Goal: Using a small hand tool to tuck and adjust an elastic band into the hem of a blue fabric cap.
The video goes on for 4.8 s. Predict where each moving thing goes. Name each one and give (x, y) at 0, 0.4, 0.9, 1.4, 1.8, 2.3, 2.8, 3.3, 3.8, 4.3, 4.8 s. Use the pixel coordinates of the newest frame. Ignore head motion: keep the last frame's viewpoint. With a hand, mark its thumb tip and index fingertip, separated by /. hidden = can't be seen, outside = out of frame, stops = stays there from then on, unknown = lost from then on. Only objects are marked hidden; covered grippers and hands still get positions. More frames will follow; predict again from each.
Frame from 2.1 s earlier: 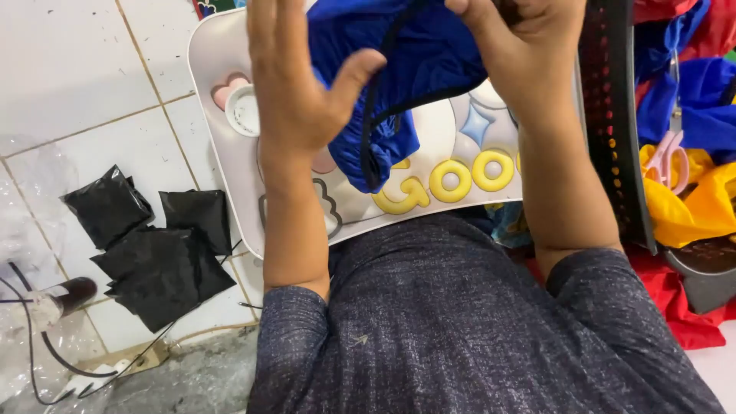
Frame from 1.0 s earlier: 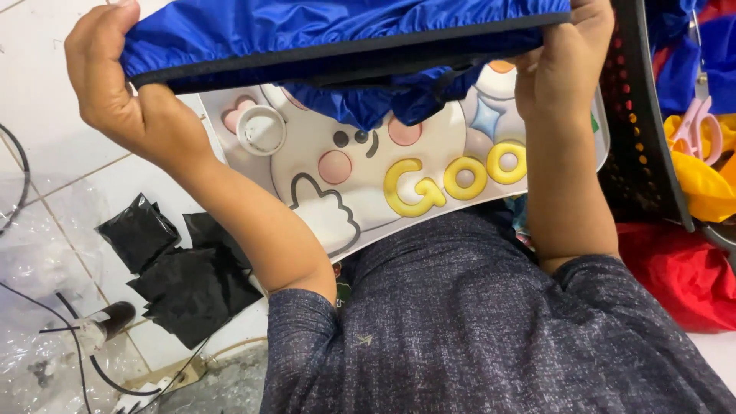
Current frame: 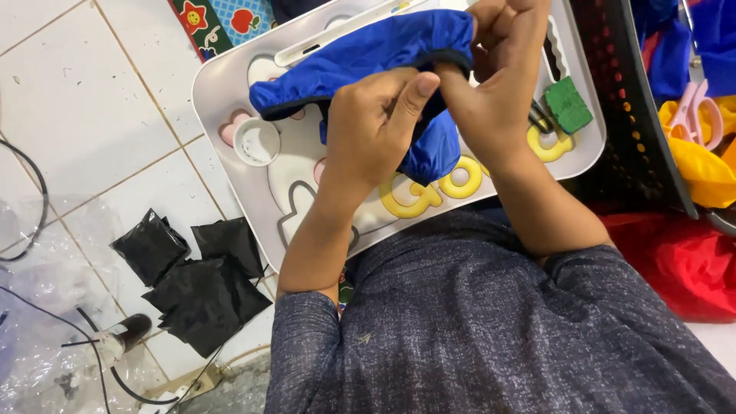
blue fabric cap with black elastic hem: (374, 67) (365, 68) (362, 66) (373, 71) (372, 70) (363, 70) (342, 57) (383, 69) (374, 63) (383, 70) (389, 78)
left hand: (430, 78)/(405, 121) (378, 49)/(342, 14) (374, 56)/(308, 13) (378, 60)/(306, 16) (365, 54)/(291, 13) (353, 56)/(275, 18) (362, 58)/(273, 21) (348, 48)/(351, 76) (396, 68)/(410, 36) (401, 69)/(410, 52) (427, 86)/(413, 67)
right hand: (443, 52)/(483, 23) (429, 75)/(447, 46) (434, 70)/(440, 77) (461, 321)/(461, 365) (447, 374)/(431, 387) (454, 258)/(455, 266) (415, 94)/(422, 64) (437, 66)/(434, 46) (429, 75)/(434, 50) (427, 75)/(439, 64) (430, 78)/(441, 67)

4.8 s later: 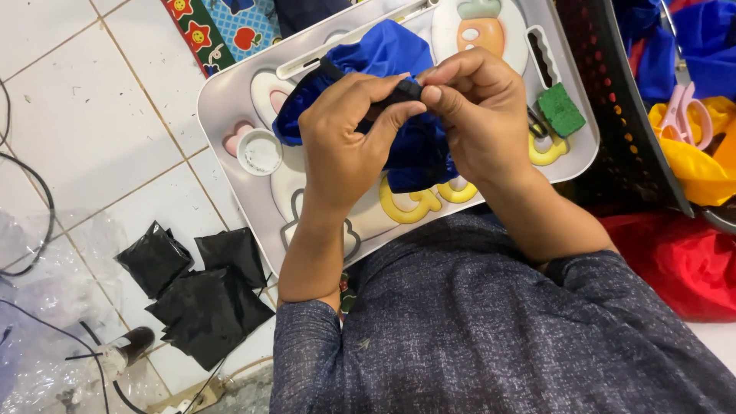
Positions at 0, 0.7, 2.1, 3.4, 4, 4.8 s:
blue fabric cap with black elastic hem: (385, 92) (383, 116) (386, 143) (382, 183) (381, 187) (382, 190)
small black thread snips: (536, 122) (536, 122) (503, 108) (427, 135) (416, 146) (421, 147)
left hand: (422, 99)/(408, 81) (370, 83)/(370, 85) (379, 98)/(383, 107) (401, 125)/(413, 121) (403, 131)/(409, 138) (401, 132)/(416, 130)
right hand: (425, 91)/(434, 81) (542, 116)/(555, 98) (509, 109)/(512, 79) (432, 126)/(437, 96) (428, 143)/(429, 105) (428, 140)/(433, 109)

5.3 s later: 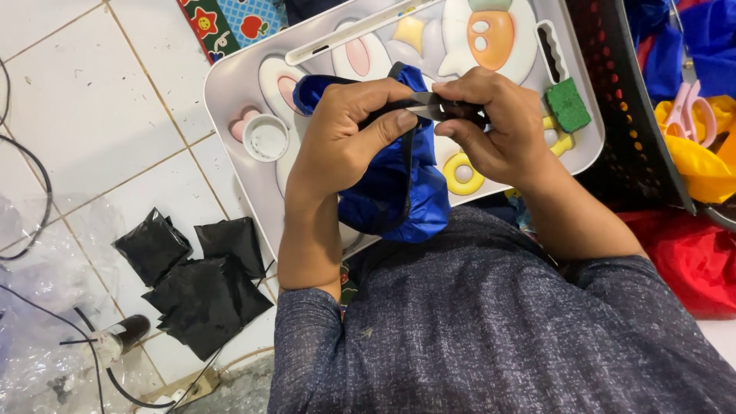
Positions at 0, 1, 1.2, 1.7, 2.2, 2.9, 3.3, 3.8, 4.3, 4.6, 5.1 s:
blue fabric cap with black elastic hem: (391, 170) (403, 169) (404, 168) (407, 168) (404, 165) (400, 170) (401, 170) (399, 172) (396, 170) stops
small black thread snips: (445, 108) (449, 111) (466, 106) (454, 115) (471, 109) (467, 109) (457, 119) (469, 115) (458, 117) (479, 108) (462, 112)
left hand: (417, 113)/(430, 109) (424, 117)/(433, 119) (425, 116)/(432, 120) (428, 116)/(436, 121) (424, 116)/(427, 119) (426, 118)/(428, 125) (428, 120)/(429, 127) (426, 120)/(427, 127) (427, 119)/(428, 126) (425, 116)/(424, 119) (426, 115)/(426, 119)
right hand: (437, 132)/(442, 90) (442, 129)/(449, 101) (458, 125)/(465, 89) (445, 136)/(451, 100) (462, 129)/(467, 94) (460, 128)/(468, 96) (450, 136)/(453, 102) (463, 131)/(466, 98) (455, 129)/(457, 104) (471, 128)/(477, 89) (457, 125)/(462, 98)

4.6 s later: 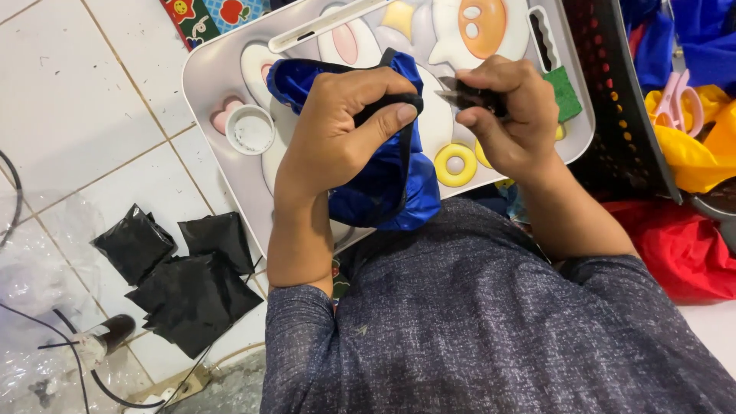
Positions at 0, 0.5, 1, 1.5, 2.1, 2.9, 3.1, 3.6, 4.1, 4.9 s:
blue fabric cap with black elastic hem: (384, 159) (381, 160) (375, 78) (390, 96) (383, 94) (395, 119) (399, 109) (398, 100) (400, 97) (398, 108)
small black thread snips: (471, 97) (454, 101) (486, 67) (497, 77) (521, 98) hidden hidden hidden hidden hidden
left hand: (416, 105)/(415, 109) (417, 104)/(417, 109) (354, 74)/(360, 61) (361, 69)/(343, 49) (386, 83)/(383, 85) (376, 85)/(380, 92) (382, 85)/(382, 83) (386, 83)/(395, 87) (409, 95)/(397, 86) (395, 82)/(391, 70)
right hand: (463, 118)/(469, 77) (448, 115)/(453, 86) (474, 72)/(481, 60) (478, 80)/(483, 63) (406, 74)/(400, 72) (421, 83)/(407, 90) (429, 67)/(447, 53) (421, 93)/(415, 87) (440, 61)/(461, 54) (449, 69)/(416, 67)

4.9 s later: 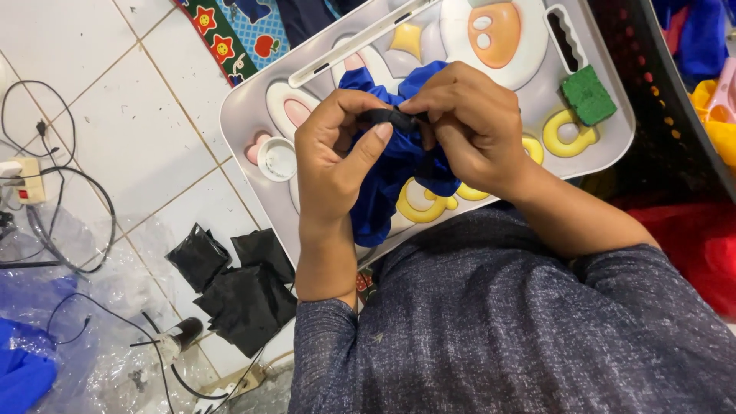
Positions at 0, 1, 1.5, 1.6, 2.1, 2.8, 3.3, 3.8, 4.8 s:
blue fabric cap with black elastic hem: (393, 147) (389, 155) (395, 153) (395, 154) (388, 147) (386, 156) (399, 174) (399, 184) (404, 185)
small black thread snips: hidden hidden hidden hidden (492, 112) (507, 96) (476, 122) (439, 132) (441, 135)
left hand: (387, 125)/(384, 113) (394, 123)/(392, 112) (390, 121)/(389, 115) (386, 117)/(383, 109) (353, 106)/(362, 104) (363, 114)/(376, 113) (384, 133)/(396, 130) (390, 138)/(405, 135) (397, 141)/(415, 134)
right hand: (442, 105)/(406, 109) (411, 116)/(415, 101) (402, 110)/(410, 107) (402, 113)/(413, 111) (487, 141)/(501, 106) (519, 106)/(514, 85) (475, 139)/(477, 104) (442, 150)/(450, 113) (439, 145)/(444, 116)

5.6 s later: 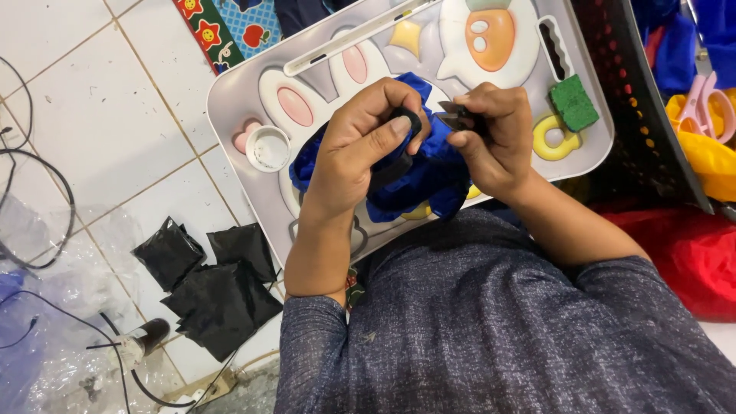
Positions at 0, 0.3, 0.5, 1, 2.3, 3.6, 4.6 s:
blue fabric cap with black elastic hem: (408, 167) (409, 169) (410, 166) (409, 122) (376, 136) (373, 138) (369, 131)
small black thread snips: (462, 117) (442, 122) (448, 122) (503, 92) hidden (511, 113) (511, 113)
white cartoon-printed lap table: (409, 121) (409, 121) (409, 121) (409, 121) (409, 121) (416, 136) (407, 135)
left hand: (407, 120)/(424, 119) (411, 116)/(421, 120) (413, 120)/(422, 122) (376, 109)/(380, 109) (232, 83)/(224, 70) (282, 228)/(262, 213) (273, 233)/(249, 221)
right hand: (456, 133)/(463, 101) (443, 140)/(452, 109) (444, 138)/(455, 109) (499, 102)/(513, 86) (437, 102)/(433, 100) (433, 94)/(435, 91) (411, 110)/(409, 109)

